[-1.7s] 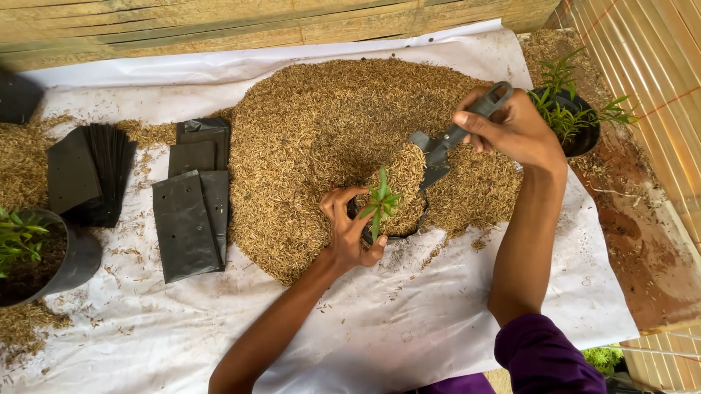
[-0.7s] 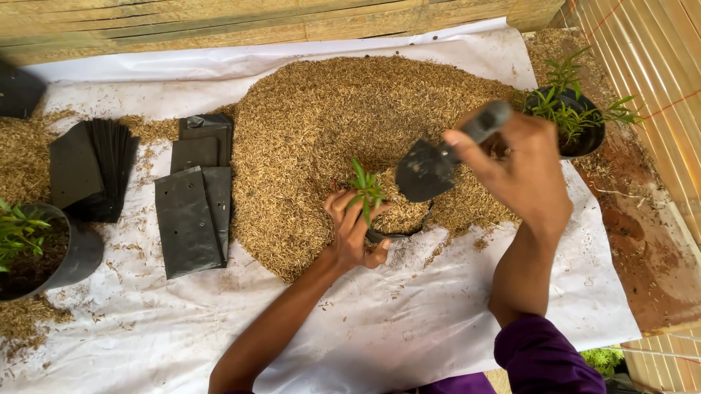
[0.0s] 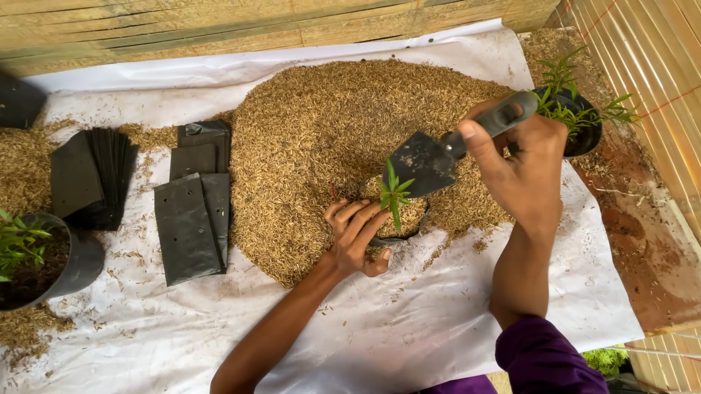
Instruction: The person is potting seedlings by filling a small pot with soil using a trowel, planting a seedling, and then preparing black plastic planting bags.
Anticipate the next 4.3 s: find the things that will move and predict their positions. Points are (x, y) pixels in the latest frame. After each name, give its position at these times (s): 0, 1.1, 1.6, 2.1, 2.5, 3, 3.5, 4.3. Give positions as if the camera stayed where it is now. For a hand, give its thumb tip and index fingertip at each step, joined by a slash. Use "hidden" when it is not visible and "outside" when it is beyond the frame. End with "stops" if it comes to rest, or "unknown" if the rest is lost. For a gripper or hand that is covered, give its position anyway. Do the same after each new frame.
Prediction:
dark gray garden trowel: (451, 147) (447, 132) (457, 128) (440, 151) (438, 158) (448, 151) (424, 159) (416, 159)
right hand: (463, 122)/(465, 127) (489, 89)/(467, 96) (489, 89)/(479, 94) (443, 136)/(447, 131) (443, 145)/(451, 144) (459, 131)/(464, 131) (431, 151)/(434, 143) (430, 152)/(429, 142)

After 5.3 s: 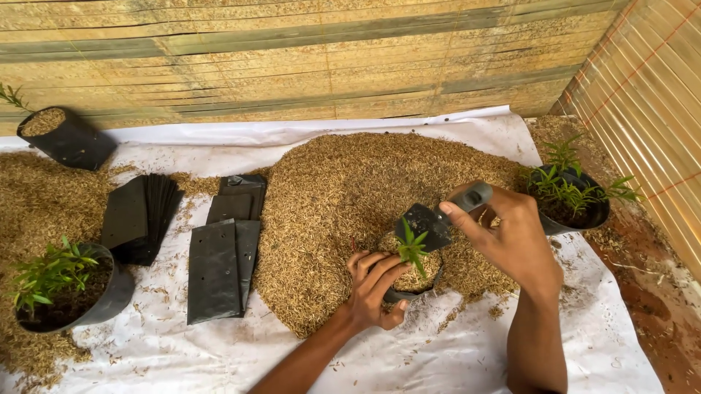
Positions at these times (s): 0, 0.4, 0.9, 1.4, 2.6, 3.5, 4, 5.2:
dark gray garden trowel: (441, 217) (449, 214) (463, 207) (456, 223) (461, 255) (453, 260) (453, 260) (444, 210)
left hand: (406, 300)/(411, 268) (407, 299)/(410, 269) (407, 299)/(410, 270) (405, 297)/(408, 269) (404, 293)/(408, 266) (404, 294)/(398, 271) (403, 292)/(395, 268) (406, 296)/(403, 272)
right hand: (447, 209)/(451, 201) (453, 205)/(459, 199) (474, 186)/(480, 187) (458, 212)/(465, 206) (462, 254)/(470, 240) (458, 271)/(465, 246) (457, 259)/(467, 248) (451, 197)/(459, 199)

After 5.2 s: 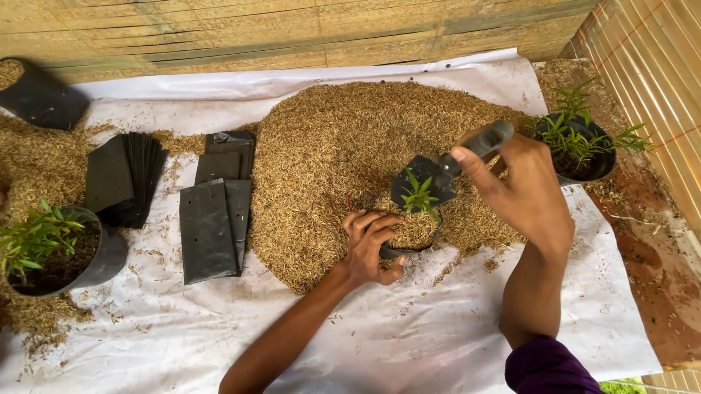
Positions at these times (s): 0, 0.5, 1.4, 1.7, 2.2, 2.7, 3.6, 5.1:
dark gray garden trowel: (447, 167) (409, 155) (413, 168) (409, 171) (401, 182) (403, 183) (405, 185) (408, 196)
left hand: (405, 258)/(401, 234) (407, 254)/(403, 234) (405, 249)/(378, 199) (404, 249)/(376, 197) (403, 250)/(375, 198) (402, 249)/(377, 201) (394, 250)/(380, 232) (394, 250)/(373, 224)
right hand: (455, 152)/(463, 155) (421, 138)/(412, 122) (426, 153)/(425, 121) (417, 157)/(435, 121) (410, 177)/(417, 129) (412, 178)/(420, 136) (416, 177)/(418, 136) (421, 191)/(417, 161)

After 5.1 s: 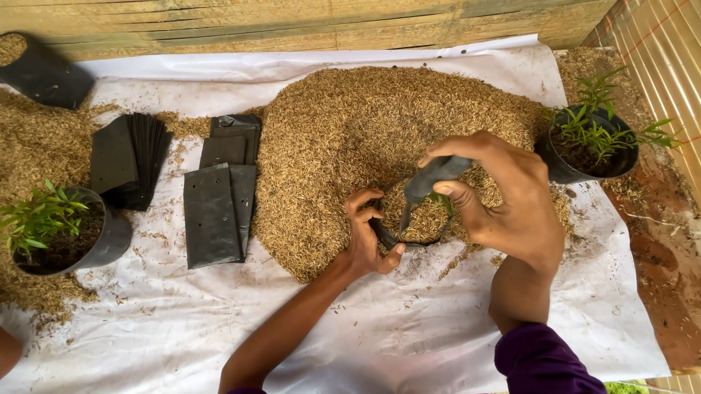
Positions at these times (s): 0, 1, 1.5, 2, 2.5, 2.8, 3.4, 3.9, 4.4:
dark gray garden trowel: (422, 188) (502, 110) (469, 143) (420, 148) (408, 154) (403, 153) (398, 145) (429, 136) (455, 145)
left hand: (402, 242)/(381, 215) (400, 242)/(381, 213) (396, 240)/(382, 219) (401, 243)/(387, 222) (401, 241)/(386, 221) (403, 242)/(388, 221) (403, 243)/(393, 214) (401, 241)/(395, 206) (396, 236)/(382, 188)
right hand: (435, 183)/(433, 152) (537, 81)/(564, 62) (486, 122)/(499, 121) (436, 129)/(435, 129) (424, 139)/(418, 140) (415, 137)/(412, 132) (420, 123)/(415, 122) (465, 104)/(453, 104) (494, 112)/(483, 111)

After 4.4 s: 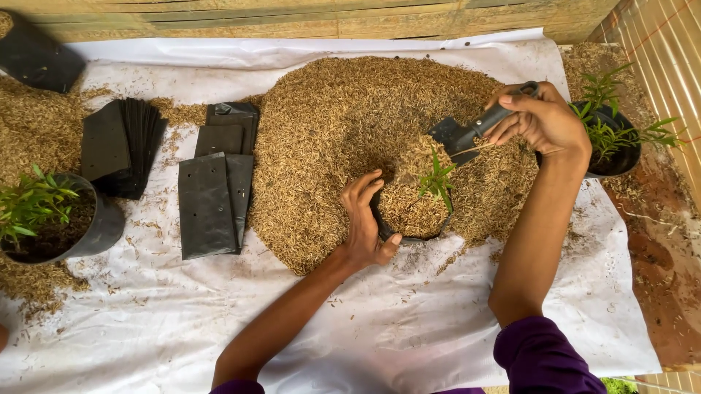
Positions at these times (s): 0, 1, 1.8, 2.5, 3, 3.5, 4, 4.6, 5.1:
dark gray garden trowel: (460, 138) (455, 143) (467, 137) (479, 135) (496, 134) (532, 137) (496, 149) (488, 152) (483, 150)
left hand: (398, 231)/(384, 182) (398, 230)/(380, 171) (398, 231)/(380, 171) (402, 230)/(389, 174) (403, 232)/(406, 185) (399, 231)/(404, 189) stops
right hand: (501, 104)/(490, 104) (493, 108)/(481, 107) (505, 103)/(497, 103) (521, 101)/(510, 99) (534, 90)/(529, 99) (583, 83)/(589, 110) (510, 127)/(519, 121) (505, 126)/(516, 121) (499, 131)/(504, 124)

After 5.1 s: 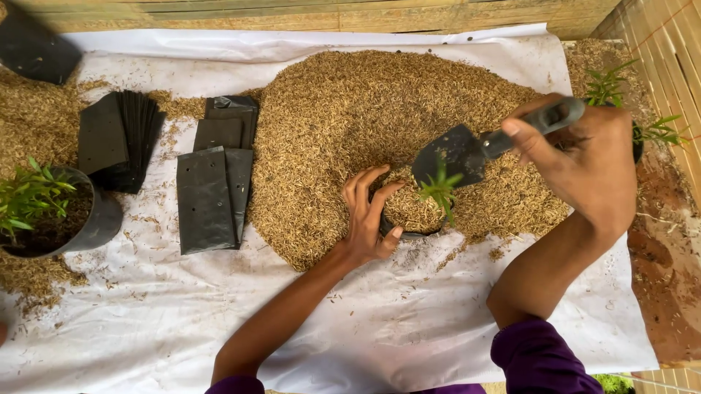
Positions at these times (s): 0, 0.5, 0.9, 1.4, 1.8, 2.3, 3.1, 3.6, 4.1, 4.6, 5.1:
dark gray garden trowel: (490, 146) (486, 146) (472, 148) (479, 142) (469, 152) (465, 147) (464, 145) (474, 140) (483, 138) (502, 134) (505, 147)
left hand: (401, 225)/(403, 183) (400, 224)/(399, 189) (398, 225)/(393, 190) (398, 222)/(389, 190) (401, 224)/(387, 172) (403, 225)/(388, 174) (399, 224)/(385, 183) (399, 225)/(399, 195) (400, 225)/(402, 190) (401, 225)/(406, 192) (402, 226)/(410, 195)
right hand: (506, 126)/(511, 120) (505, 124)/(509, 119) (490, 140)/(492, 129) (499, 122)/(503, 114) (483, 146)/(487, 141) (485, 140)/(485, 125) (495, 135)/(487, 122) (507, 125)/(500, 116) (510, 132)/(506, 117) (540, 114)/(537, 107) (520, 119)/(526, 114)

